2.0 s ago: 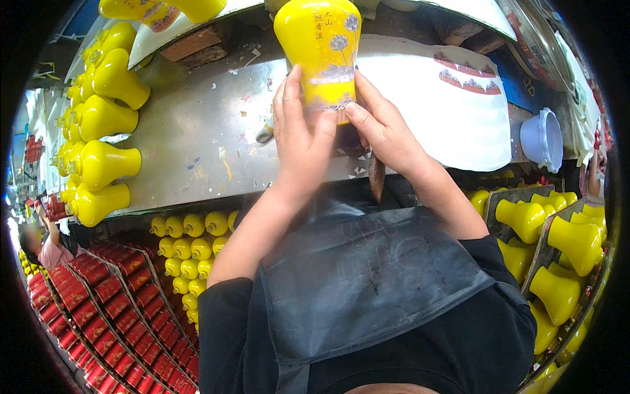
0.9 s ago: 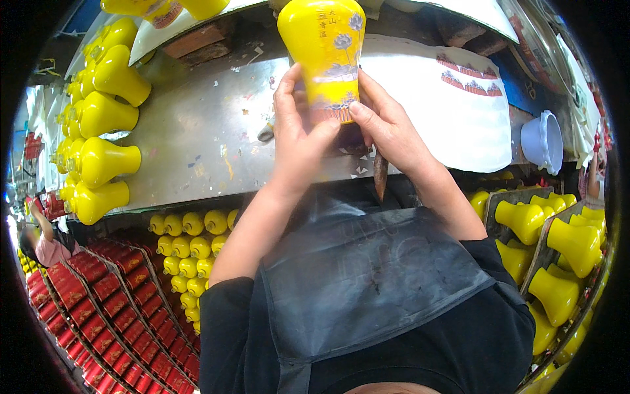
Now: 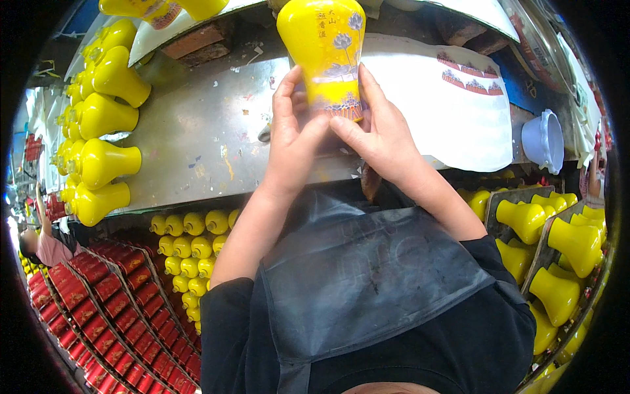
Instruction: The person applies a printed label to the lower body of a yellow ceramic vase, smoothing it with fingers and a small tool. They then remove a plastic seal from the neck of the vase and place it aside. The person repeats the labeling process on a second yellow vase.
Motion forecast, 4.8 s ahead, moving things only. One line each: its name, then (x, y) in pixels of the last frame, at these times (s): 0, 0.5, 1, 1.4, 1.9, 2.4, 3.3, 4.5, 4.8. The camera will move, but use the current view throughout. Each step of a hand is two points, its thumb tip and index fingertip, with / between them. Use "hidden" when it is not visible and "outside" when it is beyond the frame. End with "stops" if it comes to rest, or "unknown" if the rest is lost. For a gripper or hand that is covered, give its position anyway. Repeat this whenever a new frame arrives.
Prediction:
flat brown scraper: (371, 177) (376, 176) (376, 176) (372, 178) (375, 177) (375, 176) (381, 174) (347, 85) (364, 79)
left hand: (326, 117)/(299, 70) (331, 117)/(300, 72) (337, 117)/(297, 68) (333, 124)/(294, 68) (337, 125)/(298, 69) (345, 119)/(296, 67) (342, 125)/(294, 73) (339, 126)/(294, 68) (337, 120)/(291, 65)
right hand: (334, 116)/(359, 70) (352, 112)/(359, 73) (350, 111)/(359, 69) (340, 116)/(358, 69) (343, 113)/(354, 65) (346, 111)/(353, 68) (333, 119)/(346, 72) (360, 98)/(354, 82) (374, 87)/(367, 67)

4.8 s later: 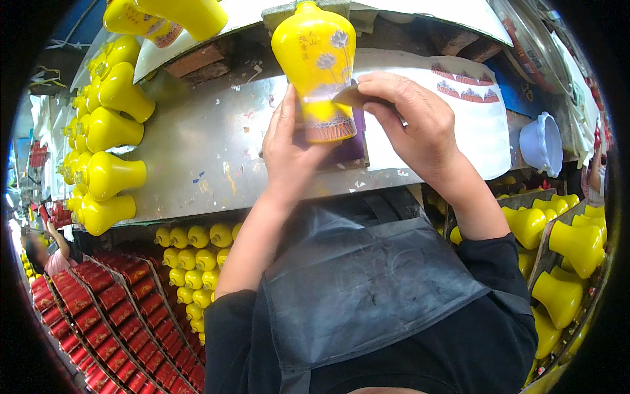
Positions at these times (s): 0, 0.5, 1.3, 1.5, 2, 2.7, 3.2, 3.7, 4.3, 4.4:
flat brown scraper: (356, 97) (368, 101) (381, 103) (382, 105) (381, 113) (375, 102) (381, 112) (372, 136) (375, 129) (367, 120)
left hand: (335, 135)/(289, 84) (332, 134)/(294, 90) (342, 132)/(301, 86) (343, 134)/(304, 87) (333, 134)/(305, 93) (344, 137)/(306, 81) (333, 130)/(292, 76) (302, 87)/(290, 68) (306, 88)/(268, 49) (318, 89)/(286, 37)
right hand: (367, 104)/(359, 85) (370, 108)/(371, 83) (384, 107)/(394, 82) (385, 110)/(396, 85) (387, 121)/(392, 104) (378, 106)/(373, 90) (392, 94)/(378, 90) (343, 87)/(347, 69) (340, 80)/(359, 53) (340, 74)/(361, 27)

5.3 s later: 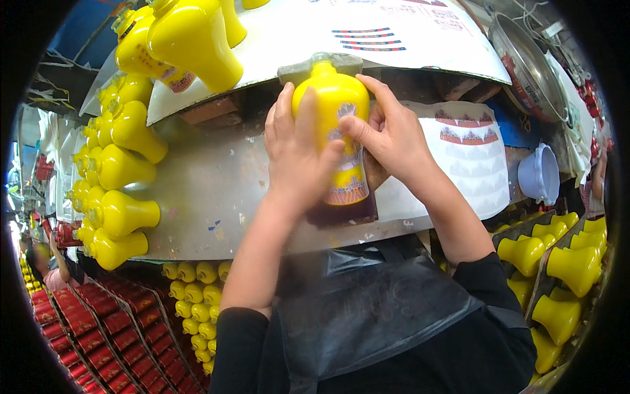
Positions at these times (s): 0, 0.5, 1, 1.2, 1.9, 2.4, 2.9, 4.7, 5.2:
flat brown scraper: (376, 171) (391, 187) (387, 193) (376, 198) (387, 198) stops
left hand: (343, 143)/(311, 91) (323, 150)/(283, 107) (333, 159)/(292, 114) (331, 159)/(292, 115) (307, 155)/(292, 122) (325, 157)/(297, 121) (324, 154)/(294, 121) (318, 158)/(290, 113) (336, 160)/(290, 112)
right hand: (346, 125)/(363, 81) (356, 146)/(366, 100) (357, 147)/(362, 106) (353, 154)/(362, 108) (369, 146)/(365, 108) (362, 149)/(366, 108) (356, 151)/(368, 107) (363, 153)/(369, 105) (359, 155)/(368, 108)

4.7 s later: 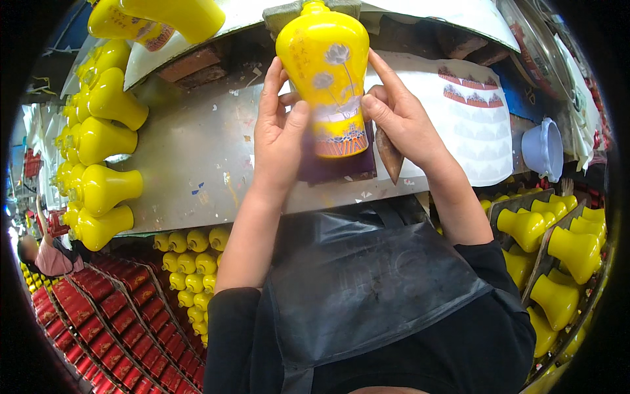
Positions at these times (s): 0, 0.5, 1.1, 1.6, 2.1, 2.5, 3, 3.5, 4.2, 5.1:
flat brown scraper: (389, 156) (385, 156) (385, 156) (386, 159) (379, 154) (385, 153) (387, 151) (379, 137) (341, 35) (349, 106)
left hand: (310, 106)/(277, 60) (330, 107)/(277, 58) (330, 109)/(278, 60) (326, 106)/(278, 61) (325, 103)/(278, 62) (323, 104)/(277, 63) (322, 105)/(277, 63) (337, 104)/(289, 39) (344, 102)/(278, 38) (314, 87)/(273, 50)
right hand: (361, 101)/(367, 53) (356, 104)/(365, 56) (355, 103)/(366, 56) (360, 102)/(368, 53) (352, 101)/(366, 52) (356, 97)/(369, 49) (363, 98)/(364, 55) (350, 94)/(359, 28) (361, 43)/(354, 20) (373, 122)/(376, 113)

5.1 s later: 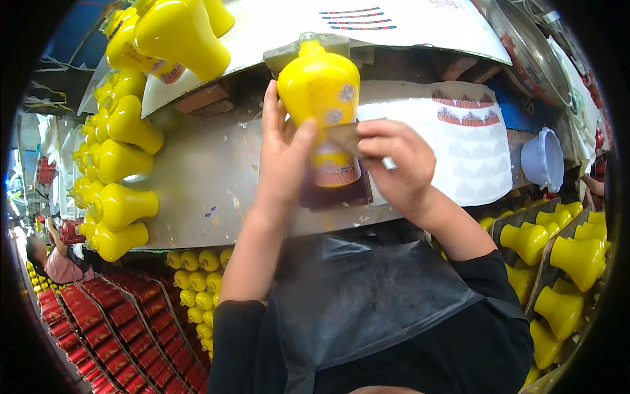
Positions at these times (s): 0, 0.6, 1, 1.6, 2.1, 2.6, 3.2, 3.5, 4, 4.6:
flat brown scraper: (342, 139) (371, 142) (372, 137) (366, 74) (336, 153) (337, 174) (341, 165) (344, 115) (351, 128) (376, 120)
left hand: (311, 123)/(275, 86) (318, 81)/(295, 56) (314, 91)/(281, 61) (309, 66)/(289, 50) (276, 100)/(306, 81) (318, 141)/(285, 106) (307, 144)/(286, 110) (356, 183)/(298, 121) (346, 182)/(299, 122) (344, 171)/(296, 115)
right hand: (365, 153)/(365, 145) (337, 98)/(324, 73) (335, 104)/(315, 76) (364, 60)/(358, 40) (357, 161)/(352, 150) (362, 170)/(355, 167) (358, 166)/(346, 156) (356, 120)/(348, 101) (362, 120)/(355, 100) (381, 109)/(377, 93)

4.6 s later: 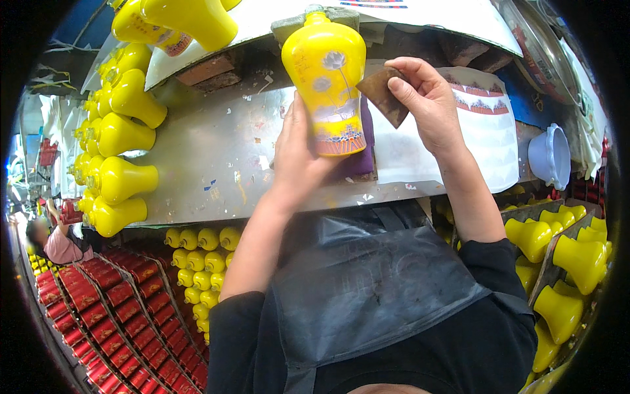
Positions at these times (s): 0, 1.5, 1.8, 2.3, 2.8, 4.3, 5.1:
flat brown scraper: (385, 96) (373, 128) (385, 118) (375, 115) (372, 118) (389, 153) (393, 159)
left hand: (350, 146)/(303, 87) (324, 72)/(284, 49) (337, 76)/(289, 44) (319, 64)/(288, 39) (330, 75)/(286, 39) (313, 102)/(284, 68) (321, 88)/(279, 67)
right hand: (390, 84)/(386, 69) (335, 81)/(354, 35) (341, 61)/(349, 32) (329, 58)/(341, 29) (329, 61)/(343, 29) (347, 108)/(366, 54) (366, 102)/(368, 62)

